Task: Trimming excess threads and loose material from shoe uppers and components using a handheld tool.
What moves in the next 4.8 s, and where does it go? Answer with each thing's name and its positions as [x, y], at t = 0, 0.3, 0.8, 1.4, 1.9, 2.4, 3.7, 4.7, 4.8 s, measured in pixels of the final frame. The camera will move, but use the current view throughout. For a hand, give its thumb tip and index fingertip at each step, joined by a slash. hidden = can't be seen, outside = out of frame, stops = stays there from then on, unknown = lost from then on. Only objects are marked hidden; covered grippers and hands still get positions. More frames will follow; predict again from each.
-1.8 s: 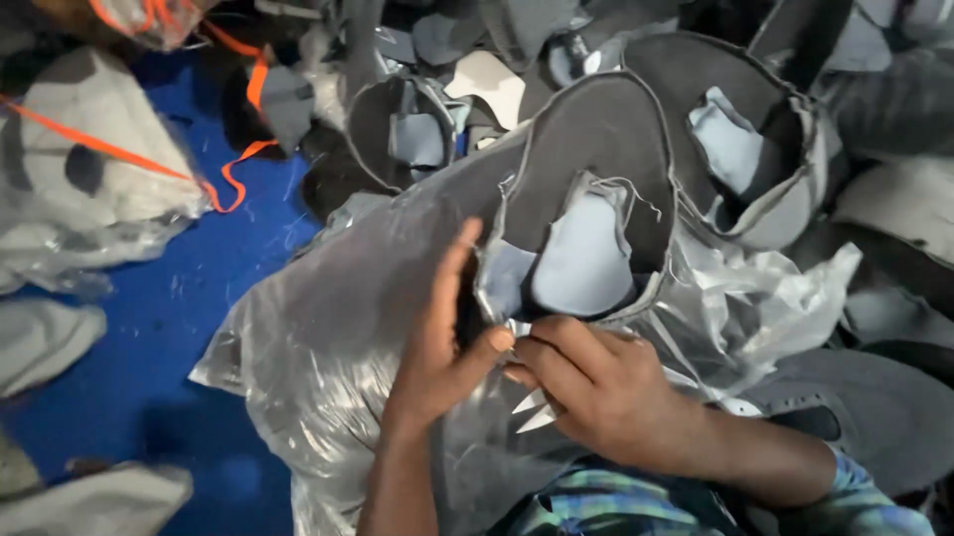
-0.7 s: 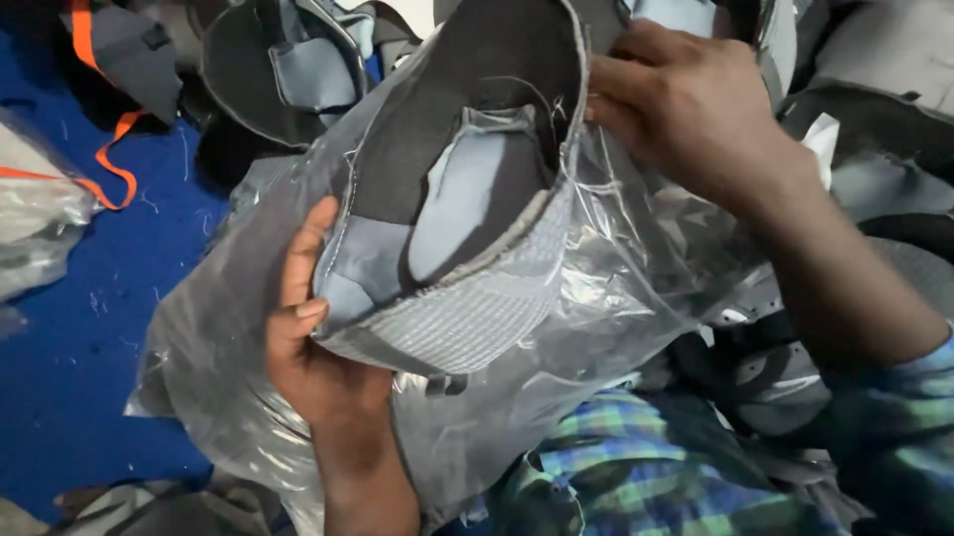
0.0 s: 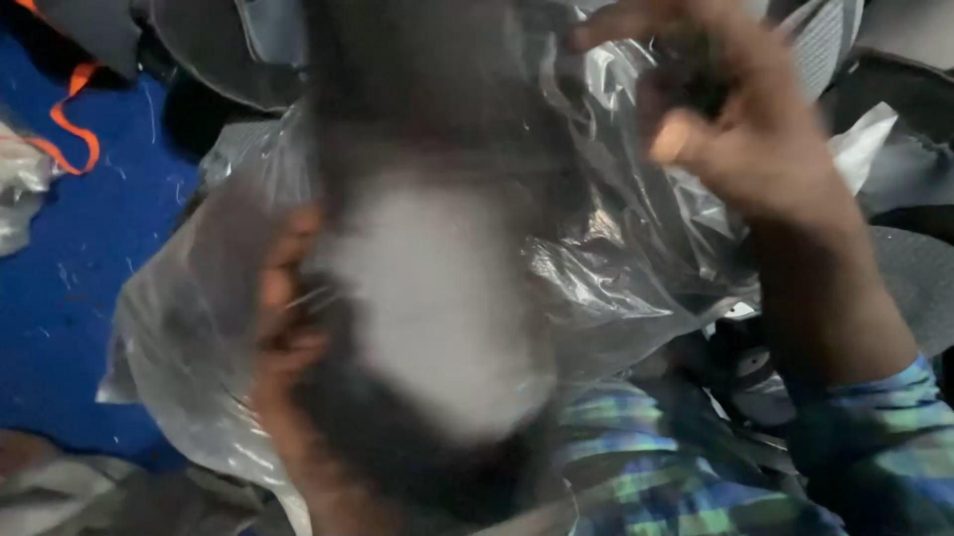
grey knit shoe upper: [432, 253] [620, 330] [491, 287] [494, 327] [504, 327] [502, 331] [500, 351] [492, 355] [499, 339]
thread snips: hidden hidden hidden [553, 226] [560, 298] [536, 306] [534, 306] [514, 334] [543, 275]
left hand: [301, 349]/[326, 238] [435, 380]/[456, 303] [435, 349]/[346, 228] [486, 347]/[491, 305] [439, 308]/[478, 271] [481, 291]/[464, 289] [494, 388]/[481, 355] [437, 338]/[436, 332] [277, 315]/[199, 324]
right hand: [657, 123]/[645, 19] [558, 281]/[522, 217] [548, 225]/[544, 151] [542, 271]/[529, 196] [580, 328]/[540, 283] [549, 337]/[528, 297] [544, 339]/[518, 294] [524, 348]/[515, 317] [540, 310]/[529, 274]

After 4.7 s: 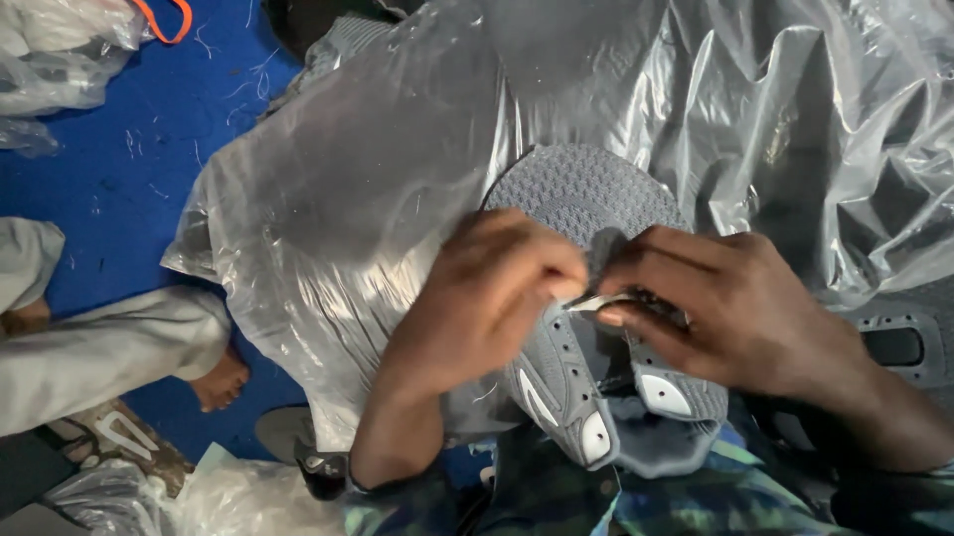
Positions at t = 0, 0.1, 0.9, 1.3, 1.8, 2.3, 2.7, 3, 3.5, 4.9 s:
grey knit shoe upper: [604, 313] [600, 300] [600, 273] [592, 260] [592, 265] [594, 292] [629, 205] [597, 204] [615, 214] [605, 310]
thread snips: [611, 301] [676, 252] [719, 195] [710, 185] [711, 189] [738, 215] [750, 235] [763, 254] [786, 289] [512, 245]
left hand: [547, 277]/[553, 271] [412, 194]/[340, 174] [402, 284]/[355, 256] [408, 317]/[375, 291] [402, 349]/[355, 299] [488, 312]/[422, 239] [529, 307]/[523, 185] [500, 265]/[524, 189] [538, 303]/[502, 219] [472, 262]/[459, 267]
right hand: [617, 317]/[619, 285] [659, 286]/[658, 246] [659, 240]/[673, 155] [651, 231]/[662, 146] [651, 239]/[662, 154] [691, 245]/[714, 197] [806, 89]/[808, 75] [744, 372]/[770, 256] [730, 295]/[768, 195] [496, 288]/[497, 236]

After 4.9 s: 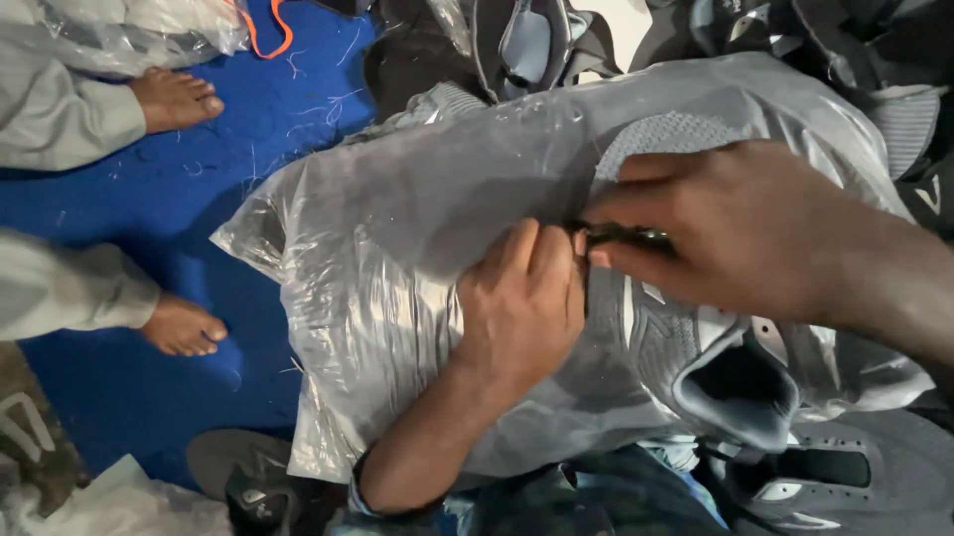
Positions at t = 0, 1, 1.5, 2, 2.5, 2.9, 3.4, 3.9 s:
grey knit shoe upper: [693, 305] [686, 253] [643, 264] [653, 221] [644, 205] [641, 201] [645, 200] [636, 205]
thread snips: [623, 237] [780, 244] [853, 248] [822, 301] [734, 280] [718, 281] [683, 275] [661, 282]
left hand: [576, 249]/[561, 252] [690, 372]/[670, 310] [482, 214]/[453, 137] [608, 330]/[642, 256] [675, 310]/[669, 233] [641, 271]/[648, 257] [642, 278]/[655, 265] [596, 294]/[607, 248]
right hand: [604, 268]/[605, 231] [856, 255]/[852, 200] [781, 240]/[797, 201] [763, 313]/[781, 259] [724, 302]/[718, 252] [704, 308]/[712, 254] [674, 291]/[684, 268] [655, 303]/[663, 270]

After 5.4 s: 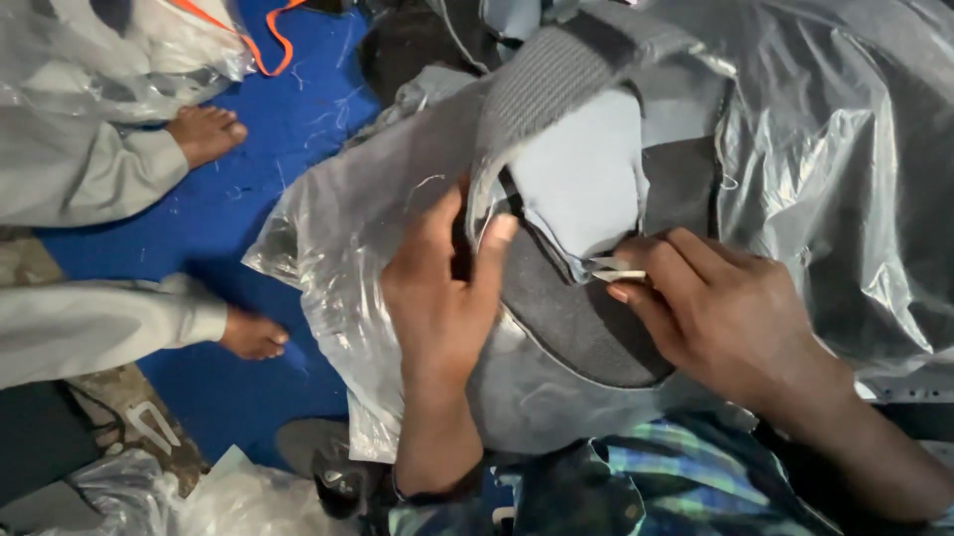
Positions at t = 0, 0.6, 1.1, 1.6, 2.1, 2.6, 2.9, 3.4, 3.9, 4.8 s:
grey knit shoe upper: [596, 194] [657, 265] [643, 228] [584, 117] [585, 135] [585, 146] [582, 154] [577, 225] [559, 197] [591, 206]
thread snips: [619, 271] [635, 264] [715, 284] [670, 288] [668, 294] [600, 304] [573, 328] [754, 215] [705, 270] [771, 271]
left hand: [520, 236]/[452, 186] [381, 253]/[369, 242] [528, 247]/[514, 273] [552, 259]/[560, 215] [583, 285]/[575, 282] [573, 287]/[564, 289] [452, 238]/[364, 184] [467, 230]/[453, 166] [627, 314]/[622, 240] [667, 298]/[679, 274]
right hand: [622, 298]/[641, 268] [617, 285]/[629, 237] [643, 328]/[676, 242] [634, 279]/[627, 251] [637, 315]/[627, 266] [587, 323]/[601, 296] [573, 349]/[580, 313] [718, 225]/[735, 225] [667, 282]/[697, 278] [728, 314]/[744, 248]

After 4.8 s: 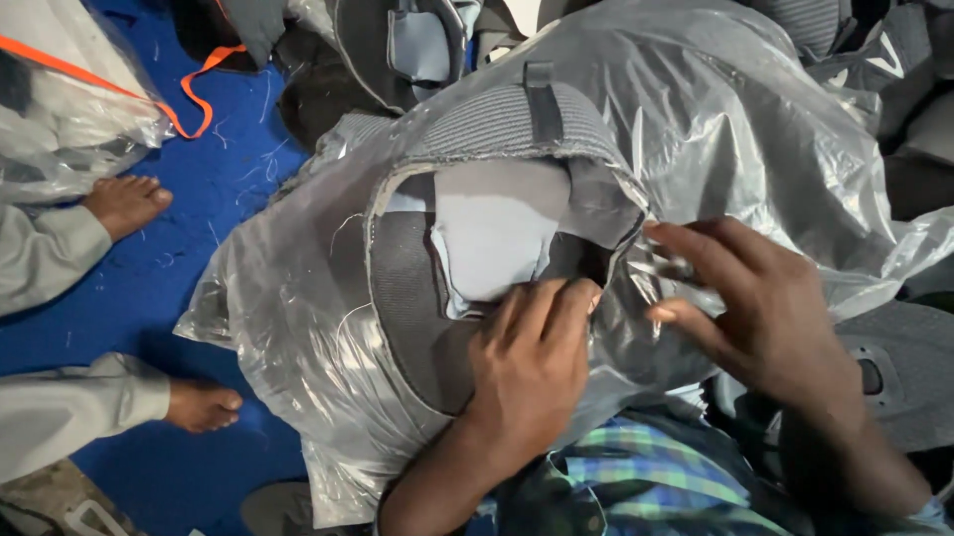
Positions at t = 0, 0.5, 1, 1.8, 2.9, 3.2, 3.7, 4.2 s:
grey knit shoe upper: [499, 238] [499, 237] [499, 236] [512, 241] [425, 217] [429, 218] [479, 235] [553, 243]
thread snips: [674, 271] [618, 286] [689, 250] [693, 230] [579, 278] [563, 298] [646, 230] [719, 202]
left hand: [585, 313]/[590, 289] [585, 314]/[591, 290] [574, 311]/[576, 285] [441, 343]/[354, 348] [524, 298]/[511, 297] [532, 304]/[517, 301] [463, 338]/[421, 352] [454, 358]/[456, 237]
right hand: [646, 317]/[647, 253] [620, 303]/[631, 279] [643, 253]/[655, 236] [649, 237]/[672, 208] [569, 306]/[564, 256] [560, 316]/[566, 283] [605, 239]/[634, 149] [687, 148]/[703, 121]

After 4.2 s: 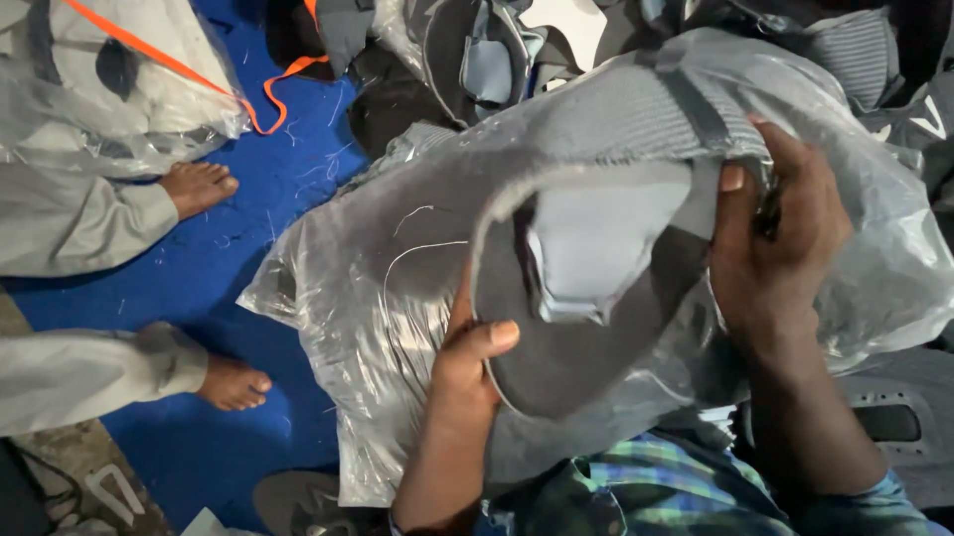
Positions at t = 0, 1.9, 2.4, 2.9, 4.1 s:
thread snips: [766, 216] hidden hidden hidden [450, 51]
grey knit shoe upper: [477, 63] [477, 63] [477, 63] [477, 63] [473, 85]
left hand: [504, 332]/[508, 227] [539, 276]/[541, 195] [514, 296]/[519, 221] [516, 284]/[532, 210] [517, 293]/[527, 221]

